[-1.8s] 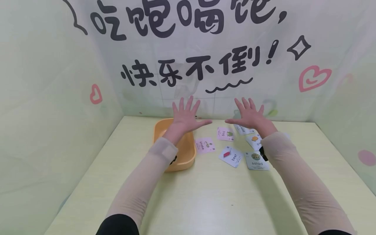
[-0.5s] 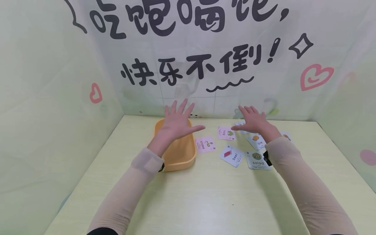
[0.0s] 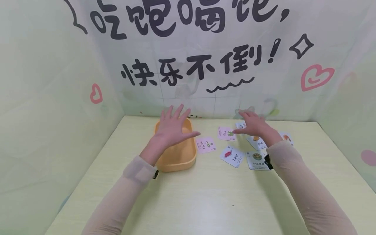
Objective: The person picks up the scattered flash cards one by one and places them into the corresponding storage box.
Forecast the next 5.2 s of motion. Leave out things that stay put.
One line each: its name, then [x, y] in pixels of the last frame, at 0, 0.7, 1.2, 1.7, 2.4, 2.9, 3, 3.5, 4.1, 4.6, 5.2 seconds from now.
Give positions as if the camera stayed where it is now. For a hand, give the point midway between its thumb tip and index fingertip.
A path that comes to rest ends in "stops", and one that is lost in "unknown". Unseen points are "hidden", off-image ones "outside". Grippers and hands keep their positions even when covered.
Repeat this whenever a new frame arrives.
blue beef flash card: [233, 156] [233, 156] [233, 156] [233, 156] [233, 156] [231, 155] [231, 155] [232, 155] [232, 154] [225, 147] [203, 137]
right hand: [230, 121] [231, 129] [231, 134] [229, 140] [226, 151] [226, 156] [226, 156] [226, 154] [227, 151] [222, 140] [202, 130]

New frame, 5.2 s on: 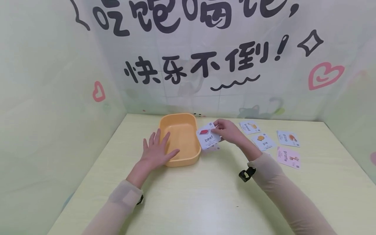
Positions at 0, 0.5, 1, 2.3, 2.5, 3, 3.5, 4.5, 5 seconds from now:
blue beef flash card: [207, 136] [195, 136] [191, 146] [183, 152] stops
right hand: [206, 129] [193, 130] [188, 135] [203, 139] [207, 139] [222, 142] [235, 145] [251, 147] [258, 148]

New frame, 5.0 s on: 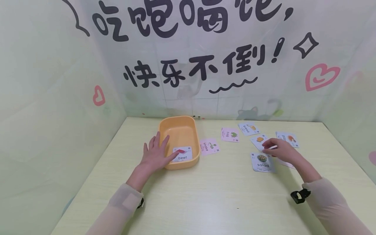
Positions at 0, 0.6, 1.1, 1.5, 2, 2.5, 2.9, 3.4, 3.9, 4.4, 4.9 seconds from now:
blue salad flash card: [263, 163] [263, 163] [263, 163] [263, 163] [264, 162] [263, 163] [263, 163] [263, 163] [263, 163] [262, 160] [256, 156]
right hand: [257, 149] [257, 152] [255, 156] [257, 157] [264, 158] [264, 162] [261, 164] [260, 164] [261, 164] [259, 158] [256, 151]

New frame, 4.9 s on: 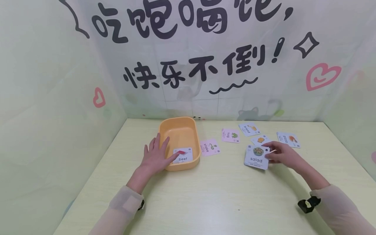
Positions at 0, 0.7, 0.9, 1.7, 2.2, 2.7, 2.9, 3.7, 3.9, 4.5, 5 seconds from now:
blue salad flash card: [257, 157] [241, 151] [235, 150] [214, 145] [205, 146] [200, 146] [197, 146] [193, 152] stops
right hand: [257, 151] [243, 145] [236, 144] [216, 139] [207, 139] [201, 138] [199, 139] [220, 139] [229, 138] [264, 138] [279, 143]

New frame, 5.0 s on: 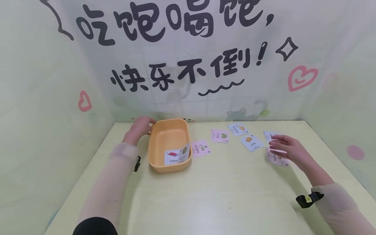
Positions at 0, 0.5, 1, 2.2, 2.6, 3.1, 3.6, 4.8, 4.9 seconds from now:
left hand: [150, 128] [148, 127] [150, 125] [157, 129] unknown
right hand: [265, 141] [269, 145] [275, 148] [276, 152] [277, 153] stops

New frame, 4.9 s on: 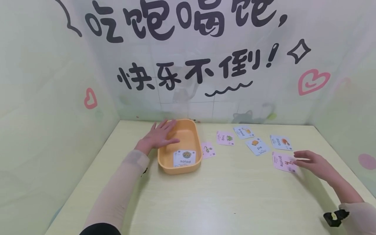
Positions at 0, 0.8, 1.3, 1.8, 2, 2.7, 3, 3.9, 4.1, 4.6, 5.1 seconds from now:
pink giraffe flash card: [284, 162] [284, 162] [284, 162] [284, 162] [283, 162] [271, 155] [255, 149] [217, 146] [211, 146] [195, 150] [188, 153]
right hand: [288, 158] [287, 157] [286, 160] [285, 163] [283, 163] [270, 158] [254, 152] [217, 147] [210, 147] [194, 150] [188, 153]

